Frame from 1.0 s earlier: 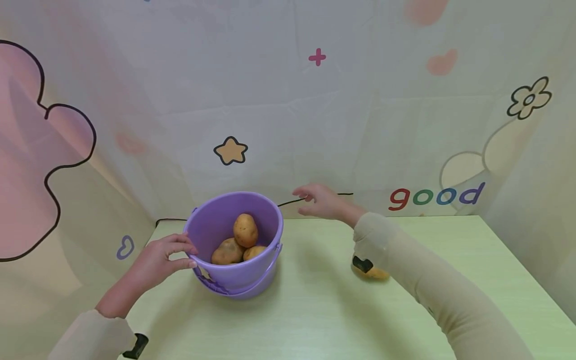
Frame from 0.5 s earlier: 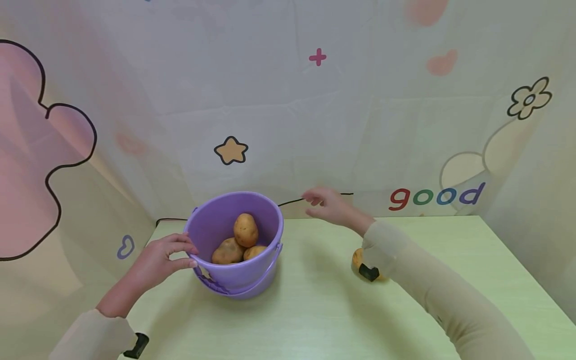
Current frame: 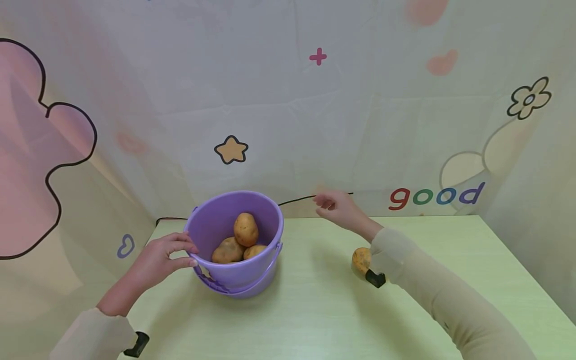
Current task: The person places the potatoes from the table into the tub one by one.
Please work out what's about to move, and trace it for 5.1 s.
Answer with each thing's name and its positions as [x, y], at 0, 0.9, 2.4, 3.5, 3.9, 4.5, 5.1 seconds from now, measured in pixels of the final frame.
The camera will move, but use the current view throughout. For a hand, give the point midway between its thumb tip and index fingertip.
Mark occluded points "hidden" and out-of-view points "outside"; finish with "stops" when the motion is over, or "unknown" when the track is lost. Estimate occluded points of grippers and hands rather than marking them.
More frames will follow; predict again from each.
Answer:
right hand: [316, 204] [334, 210] [350, 235] [368, 245] [373, 248] [374, 252] [375, 253]

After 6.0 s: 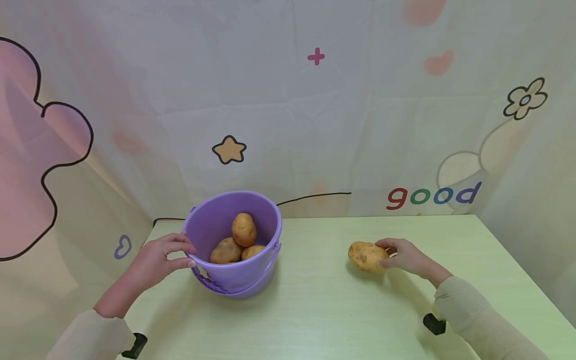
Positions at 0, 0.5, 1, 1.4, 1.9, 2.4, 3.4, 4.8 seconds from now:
large yellow-brown potato: [368, 256] [365, 254] [360, 251] [355, 249] [350, 244] [343, 239] [321, 227] [283, 212]
right hand: [372, 248] [368, 245] [364, 242] [360, 240] [355, 236] [349, 231] [328, 220] [294, 206]

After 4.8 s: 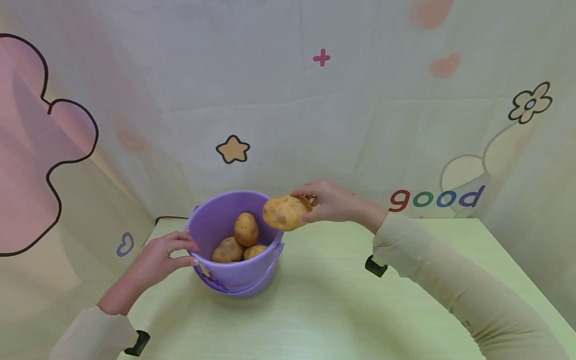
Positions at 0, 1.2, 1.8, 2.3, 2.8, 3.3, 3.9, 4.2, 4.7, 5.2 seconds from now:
large yellow-brown potato: [287, 212] [258, 218] [250, 222] [248, 227] [244, 230] [251, 244] [233, 248] stops
right hand: [298, 207] [269, 211] [261, 216] [257, 220] [253, 224] [254, 223] [257, 221] [260, 220] [262, 220] unknown

